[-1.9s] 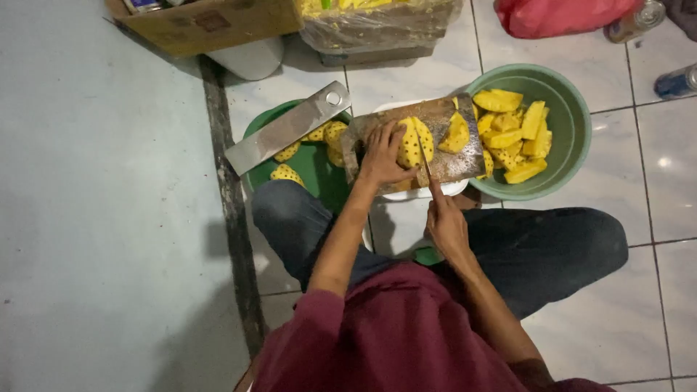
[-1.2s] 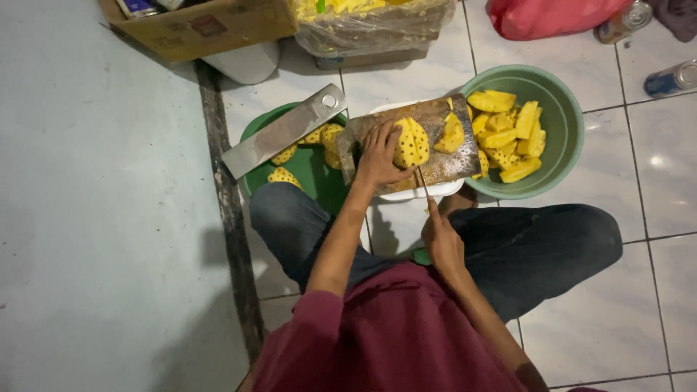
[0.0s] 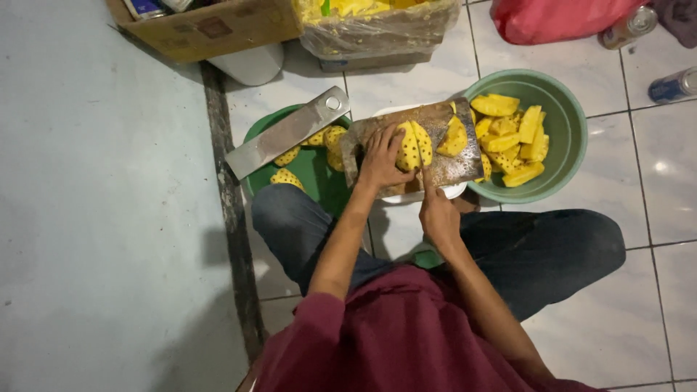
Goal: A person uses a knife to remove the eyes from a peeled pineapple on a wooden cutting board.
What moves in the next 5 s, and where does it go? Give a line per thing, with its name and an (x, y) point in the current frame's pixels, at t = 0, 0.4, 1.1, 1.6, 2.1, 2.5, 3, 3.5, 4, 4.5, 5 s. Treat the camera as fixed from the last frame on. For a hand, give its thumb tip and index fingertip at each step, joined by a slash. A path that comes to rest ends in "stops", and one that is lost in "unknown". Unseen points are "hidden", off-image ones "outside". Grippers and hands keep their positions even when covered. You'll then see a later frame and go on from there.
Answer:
kitchen knife: (421, 159) (429, 192) (429, 166) (423, 152) (420, 150) (424, 173) (431, 203) (424, 170) (418, 154) (427, 192) (426, 184)
left hand: (413, 170)/(405, 129) (417, 171)/(406, 131) (413, 172)/(404, 130) (411, 173)/(405, 130) (398, 175)/(404, 130) (411, 172)/(404, 130) stops
right hand: (429, 199)/(427, 167) (441, 233)/(436, 202) (433, 208)/(435, 178) (428, 193)/(427, 161) (429, 190)/(427, 159) (430, 207)/(429, 173) (441, 246)/(440, 213) (431, 212)/(430, 180) (423, 191)/(422, 159) (436, 237)/(432, 203) (434, 228)/(433, 197)

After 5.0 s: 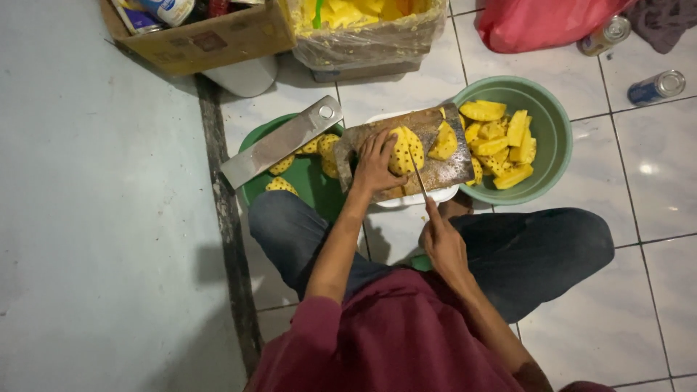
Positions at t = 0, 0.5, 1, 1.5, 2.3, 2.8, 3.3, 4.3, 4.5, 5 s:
kitchen knife: (421, 186) (417, 151) (413, 154) (415, 166) (434, 201) (414, 160) (418, 183) (418, 172) (413, 163) (416, 180)
right hand: (431, 229)/(429, 198) (425, 192)/(423, 165) (423, 193)/(418, 166) (422, 202)/(419, 171) (440, 243)/(441, 211) (422, 197)/(418, 167) (427, 224)/(425, 192) (423, 212)/(424, 182) (417, 202)/(417, 172) (425, 217)/(422, 187)

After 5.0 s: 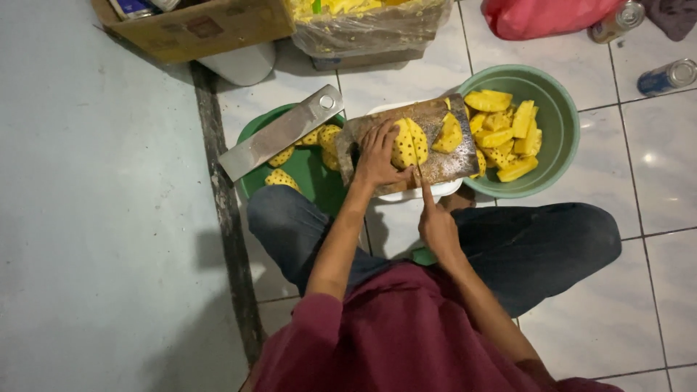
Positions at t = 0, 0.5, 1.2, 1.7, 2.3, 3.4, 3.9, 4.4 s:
kitchen knife: (419, 173) (429, 204) (420, 162) (418, 170) (425, 198) (446, 189) (420, 157) (418, 162)
right hand: (427, 212)/(425, 181) (439, 249)/(435, 217) (424, 202)/(422, 174) (426, 210)/(424, 176) (434, 239)/(430, 205) (456, 235)/(454, 203) (428, 197)/(424, 166) (427, 205)/(425, 175)

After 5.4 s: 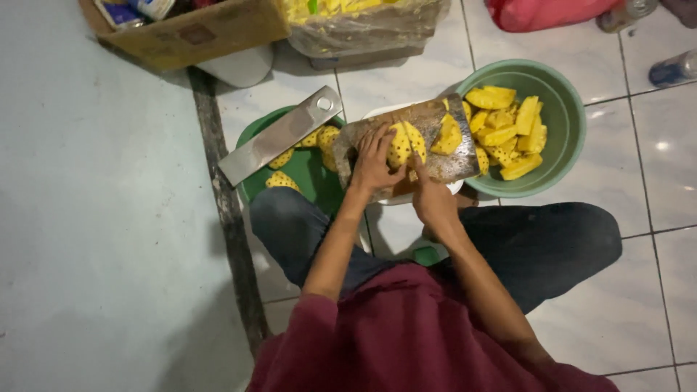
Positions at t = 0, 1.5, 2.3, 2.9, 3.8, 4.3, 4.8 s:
kitchen knife: (412, 148) (420, 171) (425, 187) (441, 211) (411, 141) (428, 205) (429, 186)
right hand: (420, 189)/(415, 156) (428, 208)/(425, 179) (433, 226)/(430, 194) (446, 255)/(446, 222) (418, 180)/(415, 149) (439, 246)/(435, 214) (437, 231)/(435, 197)

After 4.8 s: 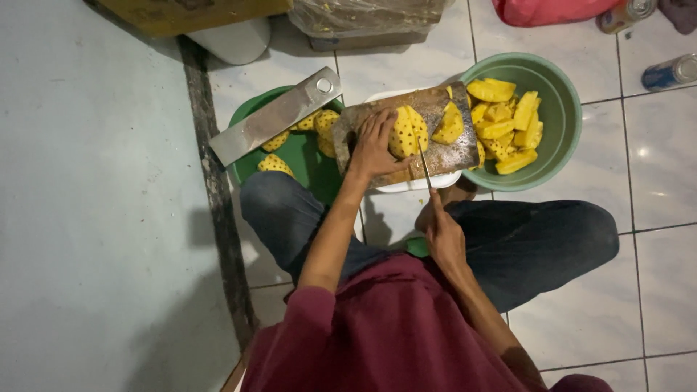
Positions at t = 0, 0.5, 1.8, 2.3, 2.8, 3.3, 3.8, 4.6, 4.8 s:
kitchen knife: (428, 179) (418, 147) (426, 161) (420, 152) (418, 148) (427, 193) (424, 155) (417, 155) (420, 172)
right hand: (433, 224)/(434, 190) (421, 183)/(422, 157) (428, 205)/(433, 174) (424, 194)/(426, 165) (425, 186)/(422, 152) (438, 236)/(434, 203) (430, 199)/(432, 170) (423, 193)/(422, 160) (425, 216)/(425, 181)

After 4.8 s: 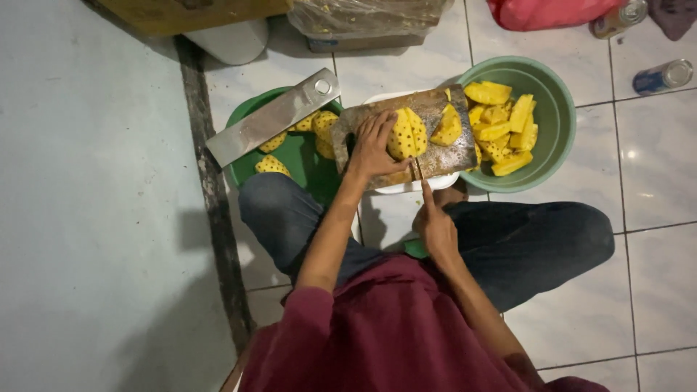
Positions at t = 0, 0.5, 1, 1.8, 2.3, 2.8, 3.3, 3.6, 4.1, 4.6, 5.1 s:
kitchen knife: (420, 173) (433, 187) (417, 146) (424, 191) (427, 163) (423, 147) (411, 123) (422, 171) (441, 188) (422, 150) (416, 130)
right hand: (425, 217)/(424, 182) (436, 232)/(437, 198) (423, 188)/(422, 158) (436, 233)/(429, 199) (431, 208)/(433, 177) (428, 191)/(428, 159) (417, 162)/(416, 128) (430, 211)/(424, 177) (442, 236)/(446, 199) (427, 193)/(428, 162) (422, 172)/(421, 140)

